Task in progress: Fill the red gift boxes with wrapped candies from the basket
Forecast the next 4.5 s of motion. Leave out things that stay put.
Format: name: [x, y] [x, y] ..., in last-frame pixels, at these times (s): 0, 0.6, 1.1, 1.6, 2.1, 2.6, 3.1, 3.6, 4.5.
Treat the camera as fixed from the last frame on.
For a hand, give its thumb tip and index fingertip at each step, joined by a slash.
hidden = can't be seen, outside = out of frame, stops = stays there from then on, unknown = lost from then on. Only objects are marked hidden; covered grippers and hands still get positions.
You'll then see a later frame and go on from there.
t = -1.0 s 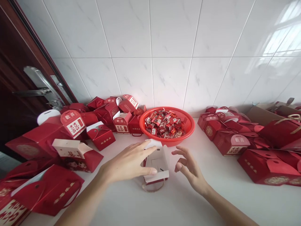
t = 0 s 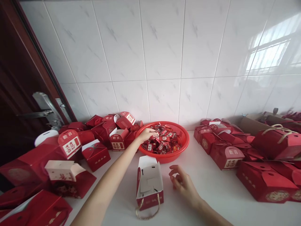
bunch of red wrapped candies: [155, 135] [183, 164] [184, 169] [184, 170] [183, 170] [190, 164] [189, 159] [191, 162] [191, 164]
left hand: [158, 132]/[158, 135] [182, 163]/[188, 161] [165, 130]/[165, 128] [161, 123]/[160, 121] [168, 139]/[173, 135] [172, 132]/[174, 135] [182, 153]/[180, 158] [171, 131]/[171, 128] [188, 155]/[193, 155]
right hand: [170, 176]/[169, 171] [181, 163]/[180, 168] [180, 162]/[182, 169] [180, 163]/[178, 169] [178, 165]/[178, 170] [188, 157]/[183, 160] [194, 152]/[186, 150] [191, 153]/[183, 154] [194, 151]/[185, 154]

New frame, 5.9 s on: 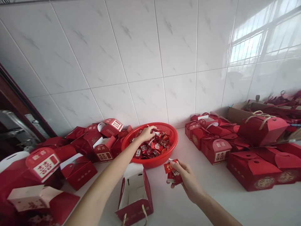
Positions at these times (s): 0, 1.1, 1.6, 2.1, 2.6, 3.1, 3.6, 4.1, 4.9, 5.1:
red gift box with rope handles: [135, 197] [135, 197] [135, 197] [135, 197] [135, 197] [135, 197] [134, 204] [133, 204] [132, 207] [132, 207]
bunch of red wrapped candies: [173, 173] [173, 170] [173, 171] [173, 170] [170, 169] [118, 185] [135, 180] [129, 192] [123, 203] [125, 201]
dark red and white wrapped candy: hidden hidden [146, 146] [147, 143] [137, 167] [119, 176] [126, 192] hidden hidden hidden
left hand: [154, 134]/[158, 129] [148, 135]/[148, 125] [150, 153]/[150, 148] [154, 147]/[152, 146] [137, 169]/[138, 165] [130, 180]/[133, 182] [127, 190]/[135, 181] [118, 210]/[131, 183] outside/[132, 189] outside/[133, 188]
right hand: [170, 161]/[170, 168] [172, 157]/[169, 166] [172, 159]/[168, 166] [172, 158]/[169, 165] [167, 157]/[168, 165] [108, 180]/[120, 186] [132, 178]/[142, 181] [129, 174]/[140, 178] [123, 179]/[134, 187] [128, 178]/[137, 187]

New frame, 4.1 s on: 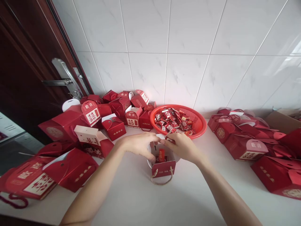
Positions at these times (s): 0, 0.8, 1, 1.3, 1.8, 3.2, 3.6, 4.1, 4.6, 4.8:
bunch of red wrapped candies: [163, 154] [162, 159] [162, 159] [162, 158] [162, 158] [159, 159] [162, 163] [163, 161] [164, 158] hidden
left hand: [154, 163]/[161, 148] [159, 179]/[162, 153] [159, 179]/[163, 152] [160, 179]/[167, 154] [158, 178]/[165, 144] [158, 179]/[169, 141] [162, 186]/[169, 148] [160, 181]/[169, 146] [161, 157]/[161, 151] [155, 147]/[156, 138]
right hand: [163, 141]/[174, 147] [162, 143]/[173, 151] [164, 143]/[174, 152] [164, 139]/[170, 146] [164, 152]/[162, 156] [163, 160]/[162, 165] [170, 160]/[168, 168] [167, 162]/[165, 169] [179, 157]/[176, 155] [176, 151]/[178, 151]

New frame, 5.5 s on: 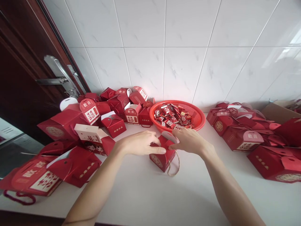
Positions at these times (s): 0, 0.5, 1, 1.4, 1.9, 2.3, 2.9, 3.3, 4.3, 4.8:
red gift box with rope handles: [163, 156] [163, 155] [164, 156] [165, 156] [166, 156] [165, 155] [166, 153] [174, 150] [180, 153] [178, 154]
left hand: [166, 148]/[157, 153] [157, 150]/[156, 147] [160, 152]/[167, 144] [162, 153]/[165, 146] [164, 156]/[164, 145] [165, 156]/[164, 146] [170, 140]/[171, 137] [172, 134]/[176, 122] [177, 145]/[173, 141] [176, 150]/[174, 148]
right hand: [171, 145]/[179, 143] [172, 147]/[170, 148] [175, 145]/[174, 148] [178, 152]/[180, 147] [179, 157]/[182, 159] [176, 143]/[180, 147] [172, 140]/[175, 141] [172, 136]/[173, 141] [177, 133]/[184, 135] [180, 141]/[181, 140]

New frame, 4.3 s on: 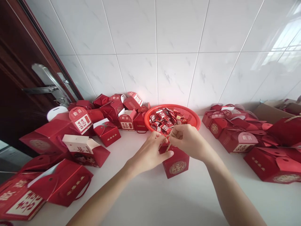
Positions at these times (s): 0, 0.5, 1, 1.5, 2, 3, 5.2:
red gift box with rope handles: [175, 161] [174, 162] [175, 161] [189, 160] [220, 141] [279, 130] [280, 131]
left hand: [172, 152]/[168, 148] [172, 158]/[170, 155] [173, 156]/[170, 153] [185, 158]/[178, 134] outside outside unknown
right hand: [171, 140]/[179, 142] [175, 148]/[176, 147] [174, 144]/[177, 144] [190, 133]/[197, 139] [232, 115]/[237, 122] [295, 100]/[299, 105] [171, 167]/[171, 172]

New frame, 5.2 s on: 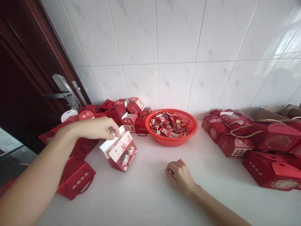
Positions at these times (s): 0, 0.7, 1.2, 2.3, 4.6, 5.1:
cream and red gift box with cartoon couple: hidden [166, 153] [164, 153] [160, 152] stops
right hand: [168, 169]/[168, 174] [173, 159]/[177, 164] [170, 158]/[177, 165] stops

